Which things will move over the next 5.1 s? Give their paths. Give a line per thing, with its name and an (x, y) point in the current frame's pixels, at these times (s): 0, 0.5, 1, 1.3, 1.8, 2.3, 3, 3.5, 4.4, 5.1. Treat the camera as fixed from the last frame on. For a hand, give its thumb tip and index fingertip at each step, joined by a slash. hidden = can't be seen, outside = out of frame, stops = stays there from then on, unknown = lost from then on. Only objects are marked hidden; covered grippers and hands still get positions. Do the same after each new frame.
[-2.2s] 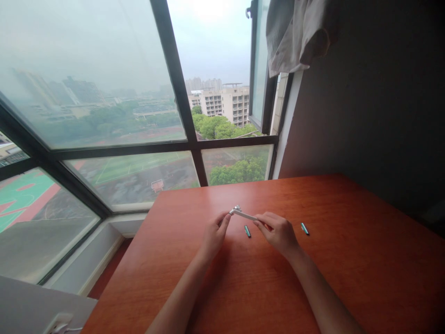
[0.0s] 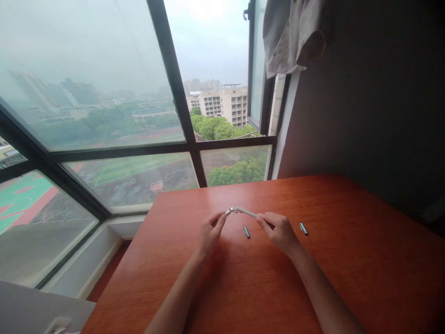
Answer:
silver razor handle: (226, 214) (227, 215) (227, 215) (229, 217) (228, 216) (227, 215) (228, 216) (234, 220) (227, 214) (227, 214)
left hand: (227, 217)/(231, 214) (228, 218)/(232, 214) (228, 217)/(232, 215) (230, 220)/(234, 216) (229, 219)/(233, 216) (229, 218)/(232, 214) (229, 218)/(234, 216) (234, 221)/(240, 219) (228, 216)/(232, 212) (227, 215)/(234, 212)

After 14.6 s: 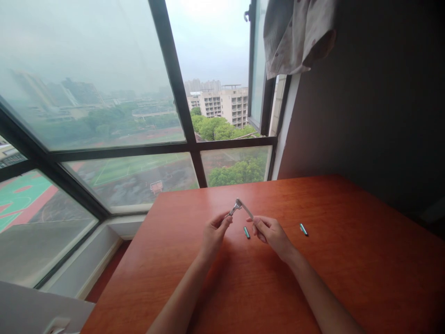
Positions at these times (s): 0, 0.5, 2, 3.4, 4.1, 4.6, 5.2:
left hand: (232, 218)/(233, 213) (231, 218)/(232, 213) (228, 217)/(229, 211) (230, 218)/(232, 213) (231, 219)/(233, 214) (225, 215)/(225, 209) (230, 217)/(230, 214)

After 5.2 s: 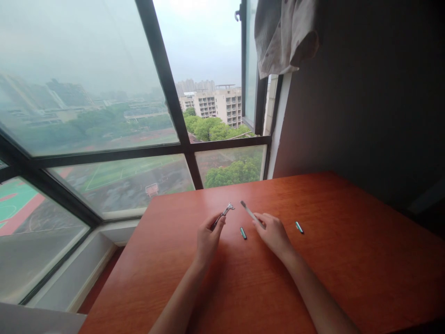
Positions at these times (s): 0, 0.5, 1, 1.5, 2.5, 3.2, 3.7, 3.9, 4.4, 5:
silver razor handle: (223, 214) (222, 215) (223, 215) (224, 216) (224, 217) (225, 216) (234, 221) (236, 222) stops
white toothbrush: (257, 221) (282, 222) (283, 223) (285, 224) (289, 229) stops
teal and black razor cartridge: (243, 233) (243, 233) (243, 233) (243, 233) (243, 233) (243, 230) (252, 211) (252, 212) stops
left hand: (225, 219)/(226, 215) (225, 219)/(226, 214) (226, 220)/(226, 215) (226, 219)/(227, 214) (227, 220)/(228, 215) (227, 220)/(229, 216) (235, 224)/(238, 221) (238, 226)/(241, 222) (238, 228)/(242, 229) (238, 227)/(242, 227)
right hand: (256, 221)/(251, 219) (281, 221)/(281, 224) (284, 224)/(285, 227) (285, 222)/(285, 227) (257, 234)/(251, 230) (249, 234)/(246, 235) (256, 216)/(249, 207) (256, 219)/(249, 208) (255, 221)/(247, 210) (254, 222)/(247, 209)

